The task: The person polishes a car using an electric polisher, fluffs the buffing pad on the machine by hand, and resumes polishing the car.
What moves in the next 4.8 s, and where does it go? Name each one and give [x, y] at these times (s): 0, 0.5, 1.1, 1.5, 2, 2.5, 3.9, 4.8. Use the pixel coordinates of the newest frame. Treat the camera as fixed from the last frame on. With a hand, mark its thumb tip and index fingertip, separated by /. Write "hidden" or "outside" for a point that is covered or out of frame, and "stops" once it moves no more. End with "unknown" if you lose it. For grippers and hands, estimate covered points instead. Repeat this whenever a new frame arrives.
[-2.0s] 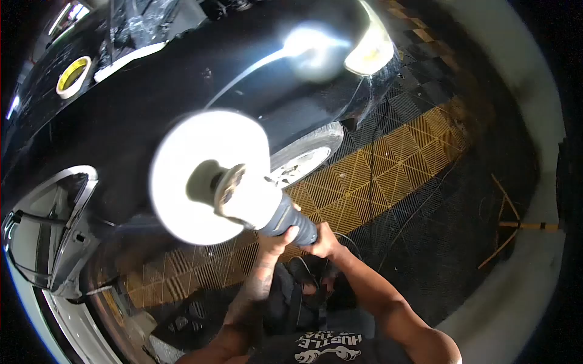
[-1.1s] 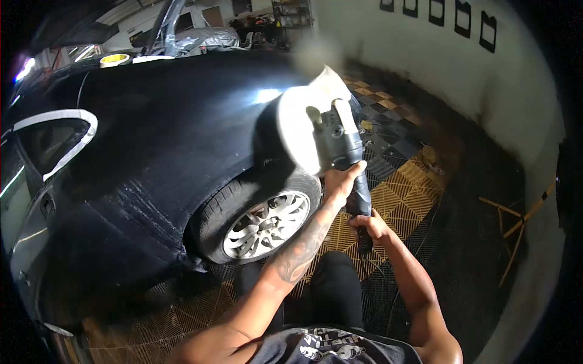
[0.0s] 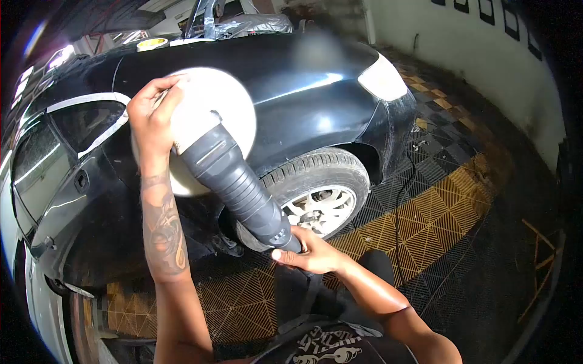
electric polisher with white buffing pad: [214, 155] [336, 113] [275, 136] [200, 163] [277, 137] [311, 120] [270, 126] [113, 215]
left hand: [176, 88]/[181, 79] [347, 47]/[348, 43] [269, 53]/[273, 53] [165, 89]/[173, 82] [259, 55]/[266, 55] [323, 46]/[322, 47] [269, 46]/[271, 48] [74, 169]/[81, 163]
right hand: [274, 257]/[268, 234] [343, 217]/[340, 215] [302, 235]/[303, 241] [267, 239]/[271, 251] [307, 248]/[306, 235] [326, 238]/[322, 225] [316, 228]/[315, 233] [187, 275]/[193, 262]

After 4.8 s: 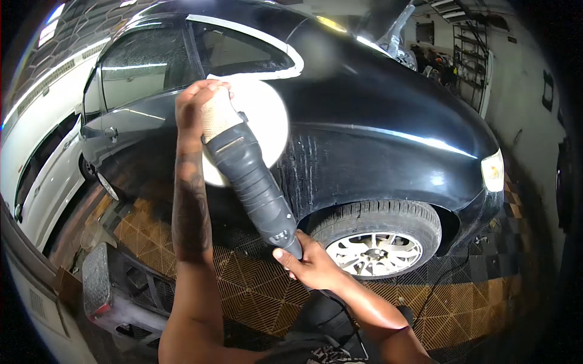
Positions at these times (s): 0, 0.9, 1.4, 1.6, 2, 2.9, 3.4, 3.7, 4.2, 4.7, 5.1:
electric polisher with white buffing pad: [237, 155] [311, 149] [422, 165] [431, 170] [316, 156] [390, 171] [422, 181] [388, 172] [392, 184] [448, 194] [405, 183]
left hand: [214, 84]/[222, 84] [283, 71]/[288, 68] [437, 89]/[438, 88] [449, 99]/[451, 100] [308, 74]/[316, 74] [393, 89]/[398, 89] [448, 110]/[448, 113] [408, 96]/[410, 97] [406, 108]/[408, 108] [483, 139]/[480, 138] [435, 116]/[434, 114]
right hand: [279, 253]/[285, 243] [360, 268]/[355, 260] [408, 274]/[401, 269] [409, 276]/[401, 275] [329, 269]/[329, 257] [378, 279]/[380, 267] [385, 276]/[385, 267] [363, 272]/[366, 256] [374, 286]/[377, 268] [403, 284]/[407, 277] [368, 282]/[374, 268]

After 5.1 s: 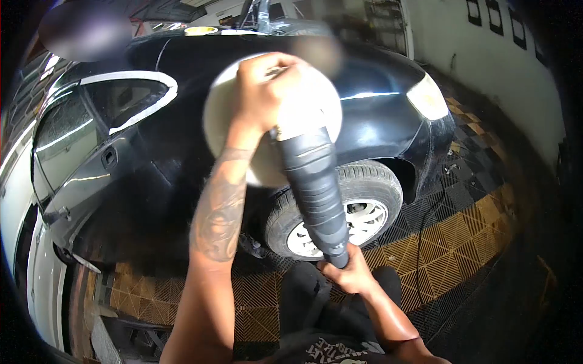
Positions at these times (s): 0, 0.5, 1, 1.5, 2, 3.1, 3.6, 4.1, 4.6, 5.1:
electric polisher with white buffing pad: [305, 155] [223, 161] [296, 152] [396, 133] [313, 136] [203, 149] [287, 107] [263, 71] [258, 64] [170, 163]
left hand: [299, 69]/[302, 68] [189, 88]/[200, 84] [274, 66]/[280, 65] [410, 65]/[407, 64] [319, 47]/[324, 48] [166, 79]/[178, 74] [219, 54]/[222, 52] [174, 58]/[174, 59] [172, 50]/[173, 52] [120, 123]/[126, 115]
right hand: [323, 267]/[325, 249] [287, 270]/[283, 245] [329, 266]/[329, 245] [388, 246]/[389, 236] [331, 262]/[333, 249] [301, 259]/[296, 243] [410, 197]/[410, 166] [425, 105]/[410, 80] [417, 101]/[401, 72] [299, 237]/[296, 211]

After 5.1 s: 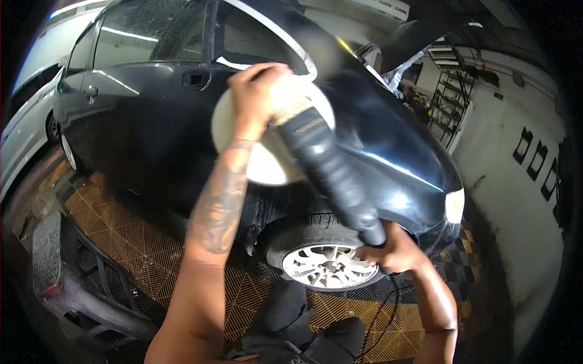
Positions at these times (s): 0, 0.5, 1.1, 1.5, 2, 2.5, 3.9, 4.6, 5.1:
electric polisher with white buffing pad: [306, 141] [323, 149] [355, 165] [263, 143] [343, 158] [387, 192] [308, 172] [330, 162] [393, 191]
left hand: [280, 70]/[285, 67] [314, 77]/[318, 77] [373, 96]/[373, 96] [255, 67]/[262, 67] [351, 87]/[353, 87] [420, 136]/[417, 137] [312, 93]/[321, 94] [326, 83]/[333, 85] [409, 126]/[410, 130]
right hand: [360, 254]/[364, 236] [354, 276]/[351, 257] [351, 286]/[353, 274] [289, 268]/[290, 246] [341, 283]/[340, 265] [351, 294]/[353, 289] [302, 282]/[307, 263] [327, 278]/[331, 255] [367, 286]/[369, 272]

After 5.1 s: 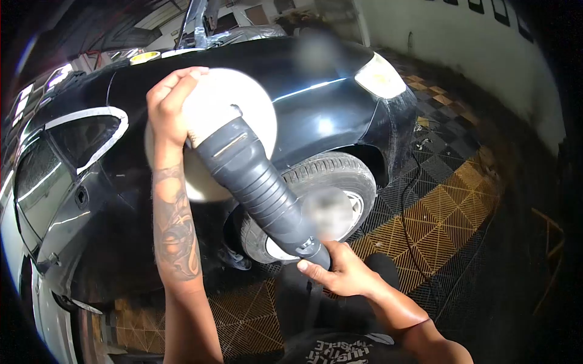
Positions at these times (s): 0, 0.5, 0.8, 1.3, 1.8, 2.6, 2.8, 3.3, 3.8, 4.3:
electric polisher with white buffing pad: [230, 153] [305, 143] [249, 192] [335, 173] [290, 197] [330, 187] [325, 194] [288, 220] [350, 198] [300, 216]
left hand: [192, 76]/[205, 73] [296, 59]/[300, 60] [200, 131]/[208, 124] [325, 118]/[327, 114] [274, 147]/[277, 137] [330, 136]/[330, 129] [326, 145]/[326, 136] [289, 192]/[291, 182] [383, 161]/[383, 160] [315, 186]/[316, 179]
right hand: [301, 266]/[303, 242] [329, 251]/[328, 240] [313, 269]/[315, 247] [363, 258]/[367, 250] [329, 270]/[337, 263] [348, 261]/[357, 256] [340, 265]/[349, 258] [305, 275]/[309, 267] [331, 263]/[330, 258] [309, 274]/[312, 268]

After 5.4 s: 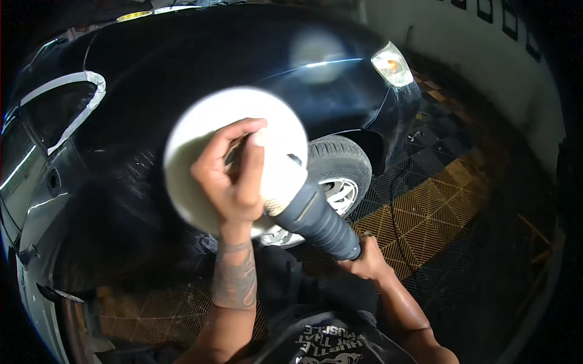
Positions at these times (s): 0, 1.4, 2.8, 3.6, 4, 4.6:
electric polisher with white buffing pad: [282, 191] [282, 195] [265, 205] [357, 166] [317, 181] [263, 208]
left hand: [253, 136]/[258, 123] [245, 142]/[249, 126] [214, 177]/[215, 156] [366, 103]/[363, 100] [317, 117]/[315, 109] [221, 170]/[223, 148]
right hand: [339, 262]/[345, 242] [335, 261]/[339, 245] [329, 263]/[335, 246] [365, 252]/[368, 246] [342, 259]/[348, 246] [322, 268]/[327, 251]

